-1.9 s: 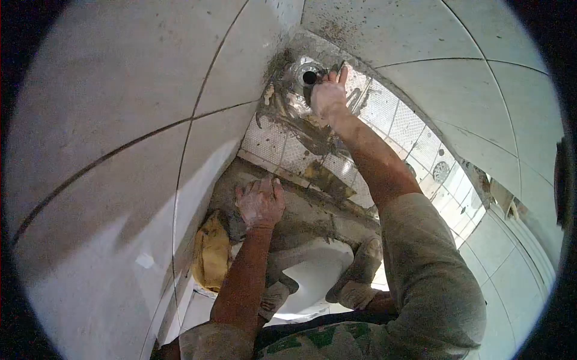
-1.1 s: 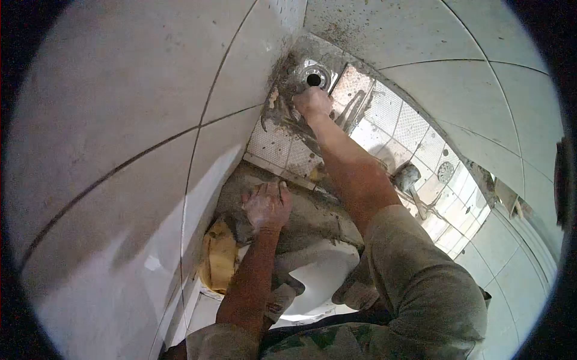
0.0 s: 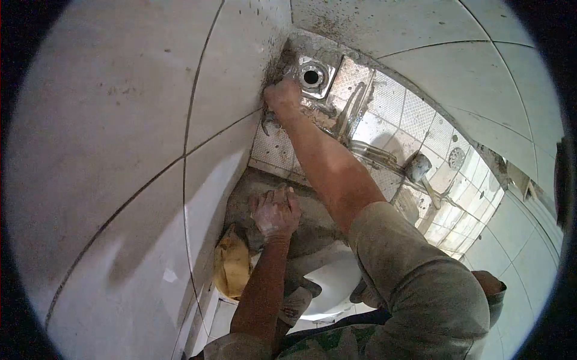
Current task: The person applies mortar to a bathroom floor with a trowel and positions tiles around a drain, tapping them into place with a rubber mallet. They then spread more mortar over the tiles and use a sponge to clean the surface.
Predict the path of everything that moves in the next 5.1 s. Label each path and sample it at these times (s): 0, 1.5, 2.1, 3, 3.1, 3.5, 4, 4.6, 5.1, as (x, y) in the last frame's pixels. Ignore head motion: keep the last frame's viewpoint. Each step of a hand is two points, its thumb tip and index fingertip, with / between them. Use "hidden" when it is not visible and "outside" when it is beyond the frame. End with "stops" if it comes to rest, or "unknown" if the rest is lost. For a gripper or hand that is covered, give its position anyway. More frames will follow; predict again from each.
right hand: (272, 89)/(280, 88) (354, 78)/(362, 68) (349, 81)/(354, 70) (352, 70)/(357, 68) (352, 69)/(357, 68) (353, 66)/(356, 68) (348, 71)/(353, 63) (343, 67)/(346, 64) (346, 69)/(354, 65)

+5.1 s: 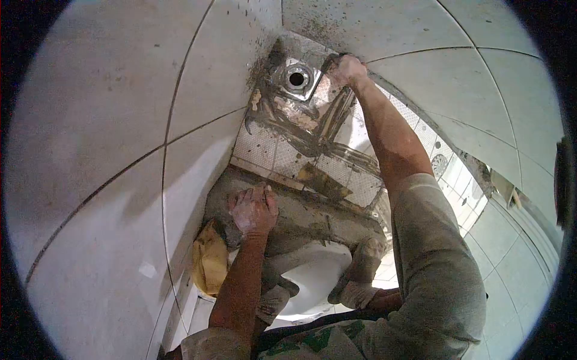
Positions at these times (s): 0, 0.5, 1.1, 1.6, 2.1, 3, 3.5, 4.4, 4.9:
L-shaped cut tile: (325, 111) (325, 111) (325, 111) (329, 111) (335, 131) (377, 240) (363, 228) (342, 247) (308, 265)
left hand: (268, 188)/(261, 186) (267, 189)/(261, 190) (266, 189)/(260, 188) (266, 189)/(261, 188) (267, 190)/(259, 184) (342, 194)/(342, 180) (351, 197)/(358, 202) (357, 206)/(363, 204) (321, 239)/(338, 234)
right hand: (331, 72)/(340, 69) (331, 85)/(335, 80) (338, 85)/(349, 72) (341, 76)/(354, 62) (348, 94)/(354, 88) (398, 291)/(405, 284) (459, 259)/(450, 248) (495, 200)/(490, 195) (504, 187)/(501, 183)

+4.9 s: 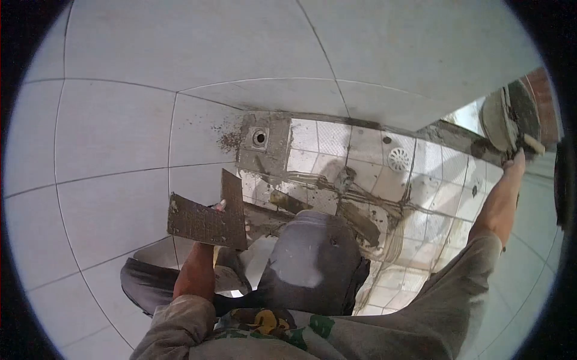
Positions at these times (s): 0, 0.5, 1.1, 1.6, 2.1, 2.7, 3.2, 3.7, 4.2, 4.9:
L-shaped cut tile: (219, 223) (222, 224) (228, 209) (225, 207) (226, 207) (225, 207) (233, 211) (233, 212) (232, 208) (230, 215)
mortar bucket: (511, 119) (504, 126) (467, 186) (438, 207) (435, 197) stops
wooden-handled trowel: (526, 138) (526, 138) (526, 138) (526, 138) (433, 208) (441, 202) (431, 207) (425, 201) (428, 199) (442, 223)
left hand: (217, 203)/(237, 208) (218, 198)/(238, 203) (223, 190)/(244, 195) (223, 189)/(245, 193) (224, 192)/(246, 194) (224, 193)/(246, 195) (230, 196)/(251, 200) (234, 195)/(254, 200) (232, 190)/(250, 194) (218, 201)/(234, 198)
right hand: (518, 145)/(513, 142) (513, 151)/(508, 150) (474, 218)/(473, 214) (413, 231)/(400, 226) (438, 223)/(442, 221) (441, 217)/(443, 215) (428, 222)/(432, 220) (430, 219)/(433, 217) (438, 221)/(443, 217) (429, 261)/(429, 263)

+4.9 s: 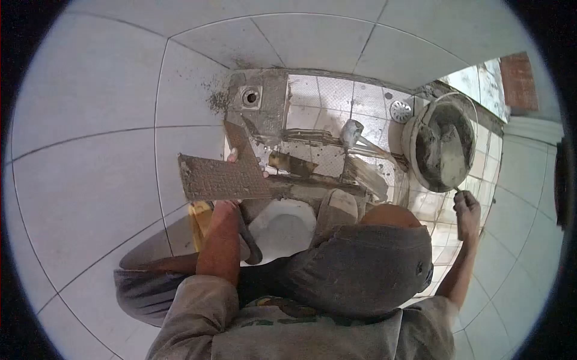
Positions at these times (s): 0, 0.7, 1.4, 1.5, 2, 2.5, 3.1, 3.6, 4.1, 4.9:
wooden-handled trowel: (453, 166) (292, 96) (288, 89) (286, 94) (293, 86) (427, 120) (437, 163) (434, 169) (432, 162) (401, 130)
left hand: (225, 157)/(244, 151) (226, 157)/(234, 157) (235, 159)/(244, 163) (238, 158)/(246, 164) (232, 160)/(244, 161) (223, 162)/(239, 162) (225, 160)/(242, 161) (226, 164)/(243, 166) (229, 162)/(244, 163) (230, 165)/(239, 165)
right hand: (458, 196)/(455, 200) (309, 120)/(311, 106) (305, 109)/(308, 99) (303, 113)/(306, 103) (309, 109)/(311, 98) (440, 153)/(444, 154) (450, 176)/(452, 176) (442, 184)/(443, 182) (447, 183)/(451, 181) (411, 167)/(414, 158)

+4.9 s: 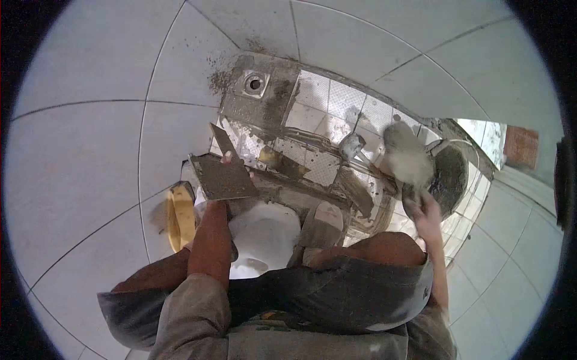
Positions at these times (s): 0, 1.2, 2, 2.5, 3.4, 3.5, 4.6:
L-shaped cut tile: (227, 175) (231, 189) (249, 151) (282, 125) (250, 127) (247, 131) (253, 150)
wooden-handled trowel: (408, 162) (308, 92) (312, 135) (330, 152) (433, 189) (431, 187) (426, 200)
left hand: (221, 157)/(230, 159) (224, 159)/(239, 159) (243, 125)/(257, 125) (262, 120)/(278, 118) (242, 110)/(254, 111) (242, 115)/(253, 116) (237, 140)/(246, 143)
right hand: (410, 201)/(414, 192) (325, 102)/(330, 94) (324, 176)/(332, 169) (327, 196)/(338, 183) (432, 211)/(432, 212) (431, 206)/(431, 207) (427, 209)/(425, 201)

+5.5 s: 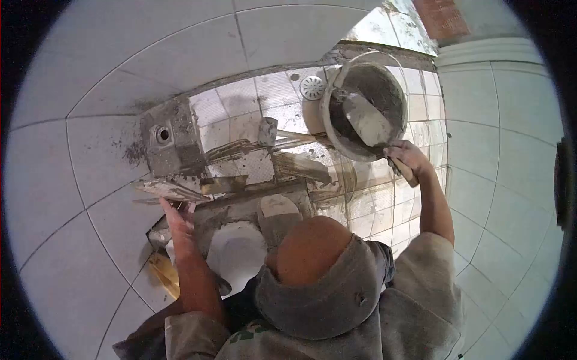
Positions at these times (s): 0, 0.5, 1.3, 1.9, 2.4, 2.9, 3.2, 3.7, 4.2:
L-shaped cut tile: (177, 192) (183, 199) (179, 198) (167, 178) (175, 136) (175, 135) (166, 163) (177, 179) (189, 187)
wooden-handled trowel: (371, 124) (222, 116) (191, 112) (194, 121) (196, 126) (208, 115) (332, 95) (361, 125) hidden
left hand: (160, 197)/(174, 193) (167, 207)/(183, 200) (164, 204)/(178, 199) (154, 191)/(171, 181) (156, 149)/(170, 147) (157, 144)/(170, 146) (154, 171)/(167, 163) (156, 184)/(169, 189) (168, 196)/(177, 208)
right hand: (386, 151)/(386, 152) (250, 149)/(250, 135) (214, 127)/(212, 117) (220, 161)/(222, 145) (216, 167)/(223, 152) (233, 167)/(233, 147) (335, 148)/(337, 143) (368, 129)/(374, 122) (196, 104)/(200, 100)

